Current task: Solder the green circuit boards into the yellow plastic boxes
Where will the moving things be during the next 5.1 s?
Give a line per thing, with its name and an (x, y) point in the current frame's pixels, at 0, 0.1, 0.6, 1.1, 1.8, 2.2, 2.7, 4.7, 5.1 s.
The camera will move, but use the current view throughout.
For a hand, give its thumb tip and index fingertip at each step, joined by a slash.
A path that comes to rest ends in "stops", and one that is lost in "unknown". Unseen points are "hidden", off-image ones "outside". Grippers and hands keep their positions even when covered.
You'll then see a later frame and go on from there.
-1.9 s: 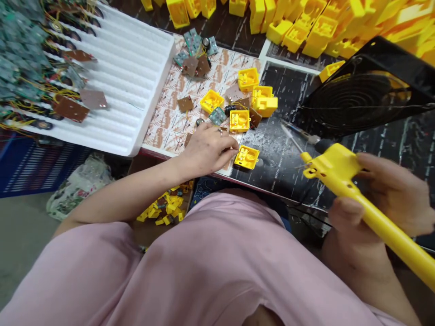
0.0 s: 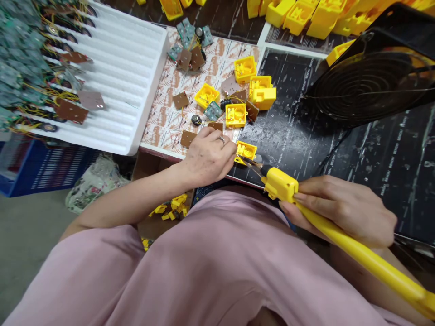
yellow soldering gun: (313, 216) (313, 213) (330, 200) (322, 205) (328, 200) (324, 200) (361, 183) (402, 184) (301, 155)
yellow plastic box: (245, 153) (245, 153) (245, 153) (245, 153) (245, 153) (245, 153) (244, 153) (243, 80) (243, 80)
yellow plastic box: hidden hidden hidden hidden hidden hidden hidden (249, 143) (233, 147)
yellow plastic box: hidden hidden hidden hidden hidden hidden hidden (267, 155) (245, 168)
left hand: (233, 151)/(228, 153) (232, 151)/(228, 153) (233, 151)/(228, 153) (233, 143)/(231, 146) (235, 143)/(230, 145) (237, 144)/(231, 145) (239, 162)/(233, 143) (253, 140)/(262, 137) (232, 153)/(238, 137)
right hand: (281, 198)/(292, 205) (280, 196)/(290, 206) (300, 191)/(312, 181) (286, 190)/(304, 194) (302, 185)/(313, 190) (291, 185)/(304, 189) (352, 173)/(384, 152) (341, 179)/(362, 159) (257, 185)/(278, 150)

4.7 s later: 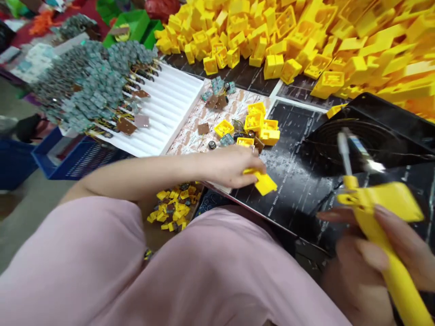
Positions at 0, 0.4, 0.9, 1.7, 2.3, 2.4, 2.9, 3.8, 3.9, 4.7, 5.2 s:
yellow soldering gun: (377, 231) (294, 189) (279, 188) (270, 177) (251, 169) (250, 170) (252, 171) (323, 217) (330, 216) (290, 236) (290, 229)
yellow plastic box: (251, 171) (238, 171) (234, 178) (234, 176) (234, 176) (234, 176) (237, 177) stops
yellow plastic box: (265, 184) (245, 192) (263, 190) (268, 184) stops
green and brown circuit board: (202, 158) (202, 158) (202, 158) (202, 158) (206, 160) (210, 155) hidden hidden hidden hidden hidden
left hand: (255, 169)/(264, 168) (236, 176)/(244, 164) (223, 178)/(241, 174) (191, 151)/(199, 147) (206, 159)/(212, 154) (214, 156)/(217, 151) (224, 154)/(222, 155) (214, 171)/(213, 174) (214, 171)/(214, 173) (226, 178)/(223, 181) (226, 178)/(224, 181)
right hand: (327, 217)/(344, 202) (254, 209)/(274, 181) (258, 204)/(260, 180) (244, 194)/(252, 170) (236, 183)/(234, 164) (235, 184)/(234, 164) (236, 185)/(235, 164) (281, 218)/(294, 189) (277, 215)/(292, 187) (264, 218)/(273, 222) (271, 222)/(276, 222)

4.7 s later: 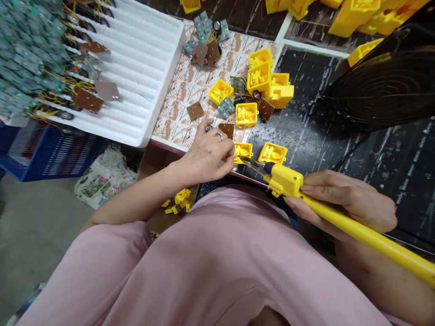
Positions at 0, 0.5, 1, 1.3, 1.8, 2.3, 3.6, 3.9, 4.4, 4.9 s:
yellow soldering gun: (319, 208) (320, 201) (329, 196) (334, 193) (330, 191) (333, 190) (317, 207) (310, 206) (357, 196) (332, 159)
left hand: (230, 153)/(227, 157) (231, 154)/(228, 158) (231, 153)/(227, 157) (231, 153)/(227, 156) (225, 150)/(226, 147) (229, 145)/(228, 148) (232, 146)/(230, 148) (232, 146)/(230, 148) (233, 147)/(231, 149) (194, 114)/(188, 106)
right hand: (284, 193)/(295, 195) (298, 196)/(298, 195) unknown

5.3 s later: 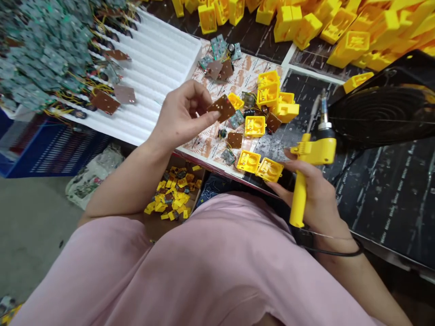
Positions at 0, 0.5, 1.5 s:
yellow soldering gun: (306, 166) (294, 158) hidden
yellow plastic box: (270, 169) (264, 160) (265, 161)
green and brown circuit board: (222, 109) (224, 157) hidden
left hand: (223, 113)/(209, 107) (212, 152)/(217, 155) (251, 155)/(247, 158)
right hand: (269, 180)/(284, 161) (263, 174)/(276, 153) unknown

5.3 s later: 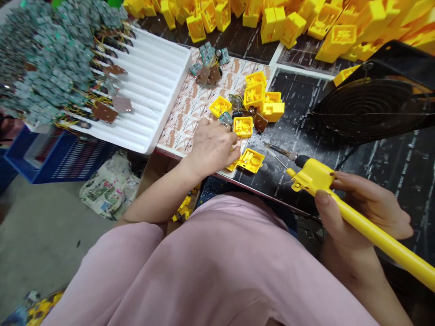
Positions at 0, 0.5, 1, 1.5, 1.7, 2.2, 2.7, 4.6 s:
yellow soldering gun: hidden (339, 208) (322, 219) (316, 219) (335, 223) (348, 212) (358, 209) hidden
left hand: (239, 144)/(232, 146) (242, 151)/(242, 155) (249, 150)/(246, 156) (247, 150)/(241, 153) (249, 148)/(240, 152) (247, 149)/(240, 153) (250, 172)/(260, 150) (169, 208)/(175, 208)

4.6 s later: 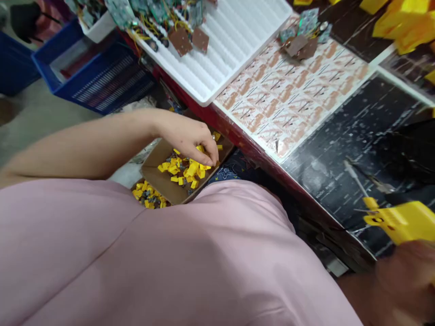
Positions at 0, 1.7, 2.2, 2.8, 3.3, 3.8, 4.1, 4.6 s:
yellow soldering gun: hidden outside outside outside (358, 139) (371, 153) (367, 168) (366, 169)
yellow plastic box: hidden hidden (313, 132) (313, 132) (319, 139) (317, 155) (319, 171) (316, 175)
yellow plastic box: hidden hidden (349, 104) (322, 116) (293, 126) (287, 135) (301, 140) (303, 141)
left hand: (206, 166)/(212, 169) outside (385, 99)/(400, 101) (320, 121)/(325, 124) (293, 135)/(301, 121) (285, 143)/(295, 126) (297, 153)/(303, 134) (312, 29)/(296, 37)

